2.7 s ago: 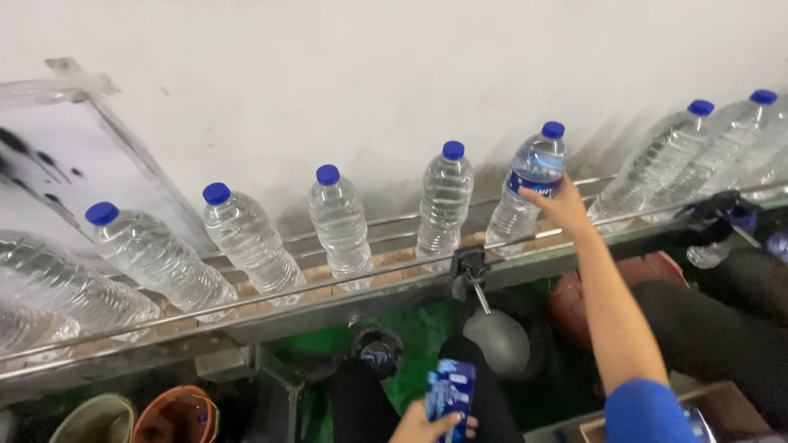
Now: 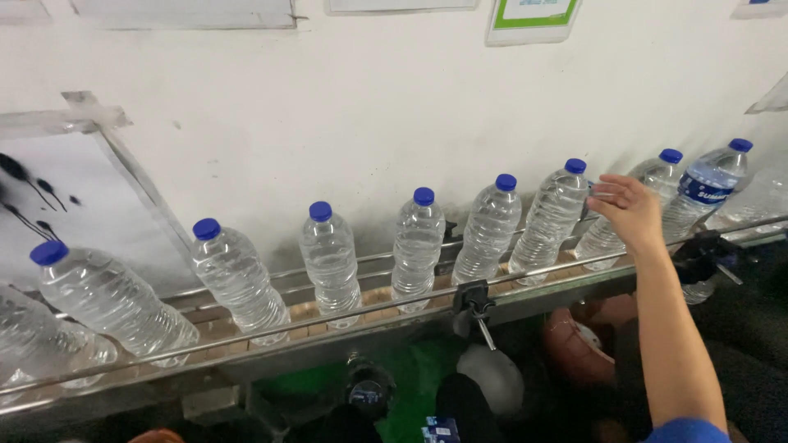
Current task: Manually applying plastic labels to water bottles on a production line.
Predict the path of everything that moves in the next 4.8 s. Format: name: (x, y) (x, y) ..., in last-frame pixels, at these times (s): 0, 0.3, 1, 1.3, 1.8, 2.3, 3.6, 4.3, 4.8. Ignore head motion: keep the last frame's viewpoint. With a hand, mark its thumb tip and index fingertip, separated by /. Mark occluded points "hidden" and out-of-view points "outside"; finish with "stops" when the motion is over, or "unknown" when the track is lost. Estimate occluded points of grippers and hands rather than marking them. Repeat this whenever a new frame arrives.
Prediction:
small stack of blue labels: hidden outside outside outside (438, 440) (421, 417) (420, 415) (422, 410) hidden
blue plastic sleeve label: (589, 199) (608, 209) (677, 211) (695, 171) (780, 160) (780, 160) hidden hidden hidden
blue plastic sleeve label: hidden hidden hidden hidden hidden (480, 380) (497, 203) (538, 212) (609, 206)
right hand: (587, 201)/(599, 179) (613, 198)/(622, 189) (639, 212)/(658, 210) (677, 196)/(682, 163) (612, 285)/(615, 260) (462, 394)/(458, 390) (457, 223)/(498, 169) (505, 231)/(547, 182) (441, 369)/(439, 366)

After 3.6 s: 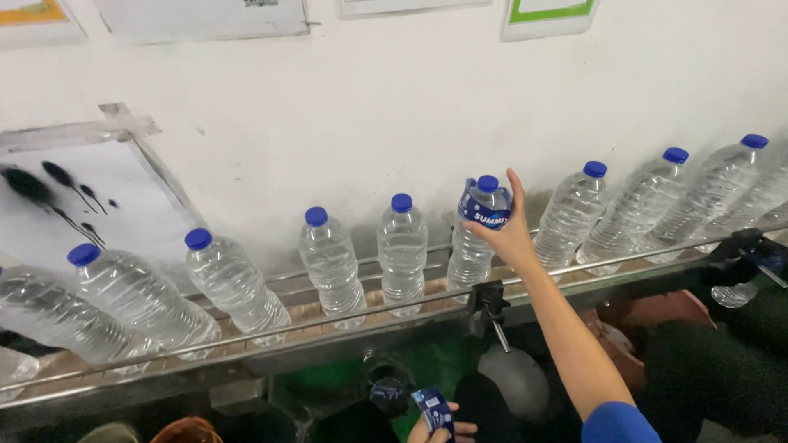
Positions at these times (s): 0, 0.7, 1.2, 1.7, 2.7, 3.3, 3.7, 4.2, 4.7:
blue plastic sleeve label: (486, 208) (533, 215) (581, 212) (581, 212) (581, 212) hidden hidden hidden hidden
blue plastic sleeve label: hidden hidden (429, 368) (489, 193) (563, 215) (657, 204) (657, 204) hidden hidden
left hand: (448, 420)/(456, 407) (441, 397)/(446, 393) (419, 366)/(423, 348) (411, 332)/(400, 309) (389, 335)/(393, 316) (382, 332)/(389, 316) (385, 331)/(390, 315) (390, 329)/(393, 312) outside/(572, 397)
right hand: (467, 224)/(509, 170) (517, 232)/(562, 182) (451, 368)/(449, 365) (480, 190)/(477, 176) (542, 231)/(563, 200) outside outside outside outside

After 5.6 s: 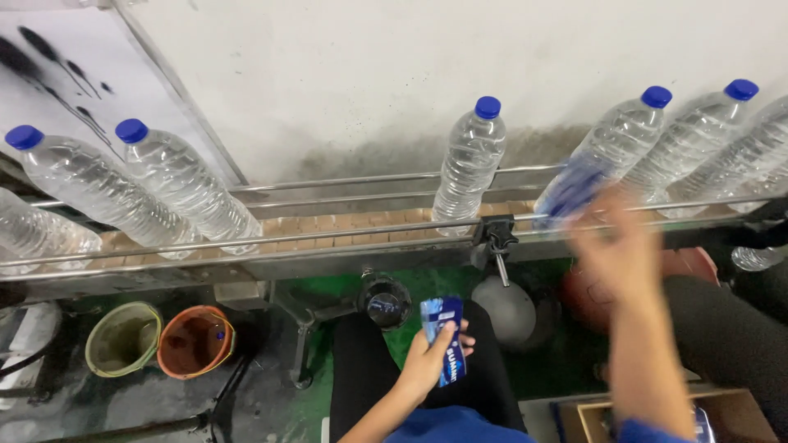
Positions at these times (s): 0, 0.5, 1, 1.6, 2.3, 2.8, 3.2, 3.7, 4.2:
thick stack of blue labels: (445, 338) (427, 354) (423, 334) (426, 332) (450, 365) (460, 372) (461, 368) (446, 362) (407, 341)
blue plastic sleeve label: (573, 192) (720, 97) hidden hidden hidden hidden hidden hidden hidden
blue plastic sleeve label: hidden hidden hidden (394, 261) (418, 123) (494, 135) (534, 149) outside outside
left hand: (453, 321)/(466, 323) (438, 347)/(444, 336) (440, 329)/(436, 320) (444, 330)/(448, 335) (469, 373)/(459, 380) (480, 381)/(470, 386) (481, 383)/(477, 384) (460, 377)/(462, 366) (418, 315)/(433, 324)
right hand: (569, 223)/(575, 224) (692, 91)/(718, 73) unknown

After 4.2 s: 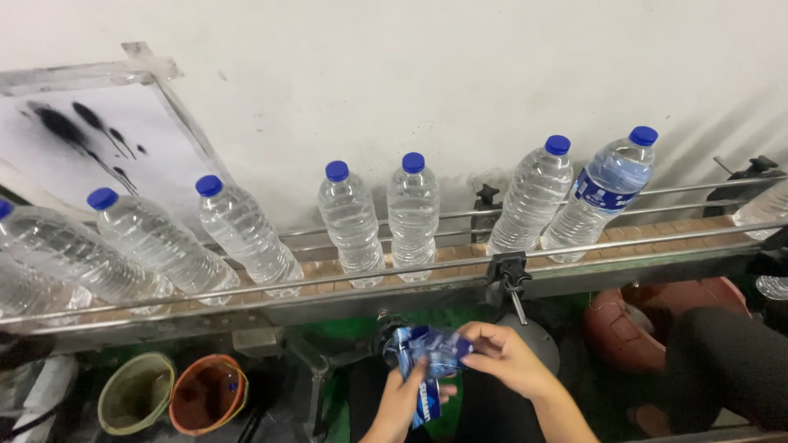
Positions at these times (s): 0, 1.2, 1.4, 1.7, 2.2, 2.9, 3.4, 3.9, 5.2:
thick stack of blue labels: (419, 381) (430, 393) (432, 398) (434, 401) (441, 387) (464, 408) (440, 376) (428, 367) (460, 407)
blue plastic sleeve label: (441, 351) (543, 175) (553, 190) (697, 173) (697, 173) (697, 173) (697, 173) (697, 173) hidden
blue plastic sleeve label: hidden hidden hidden hidden (460, 336) (530, 159) (560, 155) stops
blue plastic sleeve label: hidden hidden hidden hidden hidden hidden hidden (437, 331) (533, 182)
left hand: (428, 354)/(444, 363) (439, 392)/(446, 395) (443, 394)/(447, 391) (451, 402)/(447, 398) (448, 369)/(463, 376) (480, 414)/(481, 420) (461, 378)/(464, 375) (437, 350)/(455, 353) (474, 417)/(481, 419)
right hand: (462, 352)/(460, 343) (508, 188)/(565, 137) (517, 207)/(581, 152) (541, 235)/(595, 187) (474, 346)/(476, 340) (513, 160)/(516, 130) (523, 279)/(539, 238) (463, 352)/(469, 350) (530, 196)/(586, 130)

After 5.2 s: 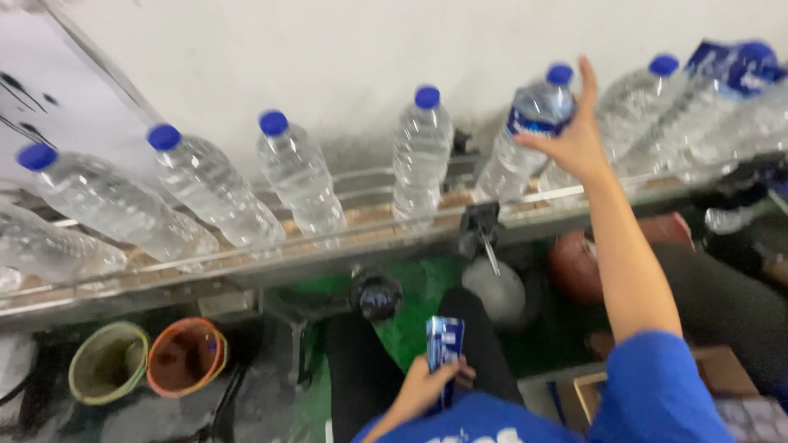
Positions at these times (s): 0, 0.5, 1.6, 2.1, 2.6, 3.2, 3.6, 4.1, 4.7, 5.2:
thick stack of blue labels: (445, 351) (432, 350) (438, 299) (490, 328) (471, 328) (467, 328) (463, 280) (458, 269) (456, 285) (457, 279)
blue plastic sleeve label: (539, 117) outside outside outside outside outside outside outside hidden hidden
blue plastic sleeve label: hidden hidden (511, 85) (541, 69) (606, 54) (643, 107) (751, 83) stops
blue plastic sleeve label: hidden hidden hidden hidden hidden hidden hidden (570, 244) (717, 50) (716, 53)
left hand: (458, 358)/(465, 359) (452, 357)/(452, 354) (450, 311)/(446, 321) (491, 345)/(486, 346) (478, 345)/(473, 352) (476, 341)/(486, 339) (486, 295)/(481, 293) (481, 266)/(480, 271) (473, 279)/(480, 285) (480, 281)/(474, 274)
right hand: (517, 138)/(580, 60) (560, 171)/(647, 116) (499, 132)/(498, 114) (526, 84)/(529, 52) (572, 96)/(592, 50) (591, 133)/(664, 86) (568, 215)/(611, 169) (512, 284)/(519, 276) (672, 82)/(688, 50) (646, 107)/(691, 65)

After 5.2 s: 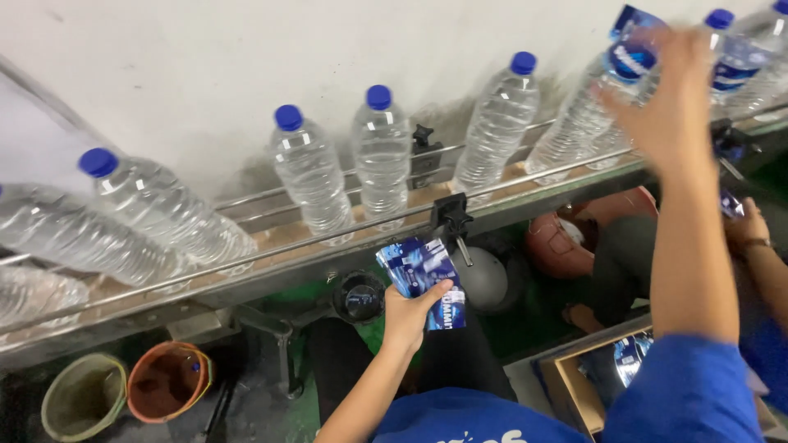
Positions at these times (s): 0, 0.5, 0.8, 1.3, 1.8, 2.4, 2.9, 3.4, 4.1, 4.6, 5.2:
thick stack of blue labels: (425, 281) (406, 264) (420, 274) (420, 288) (431, 292) (395, 281) (420, 290) (422, 292) (423, 301) (425, 317) (431, 339)
blue plastic sleeve label: (635, 44) (670, 56) (670, 56) (670, 56) hidden hidden hidden hidden hidden hidden hidden
blue plastic sleeve label: hidden (441, 277) (493, 105) (510, 88) (567, 103) (681, 68) (681, 68) (681, 68) (681, 68) hidden hidden
blue plastic sleeve label: hidden hidden hidden hidden hidden (499, 264) (533, 69) (541, 79) (661, 56) stops
blue plastic sleeve label: hidden hidden hidden hidden hidden hidden hidden hidden hidden (449, 248) (513, 86)
left hand: (447, 280)/(441, 273) (424, 265)/(426, 270) (435, 265)/(447, 269) (435, 291)/(448, 281) (453, 293)/(452, 280) (415, 286)/(414, 277) (428, 281)/(444, 286) (433, 286)/(447, 291) (447, 305)/(442, 303) (430, 301)/(448, 313) (448, 346)/(453, 351)
right hand: (589, 94)/(626, 50) (466, 290)/(466, 283) (500, 106)/(498, 87) (498, 93)/(538, 38) (530, 122)/(591, 67) (471, 286)/(465, 275) (497, 91)/(499, 75) (507, 95)/(560, 50) (521, 198)/(573, 154) (463, 261)/(474, 256) (486, 106)/(557, 44)

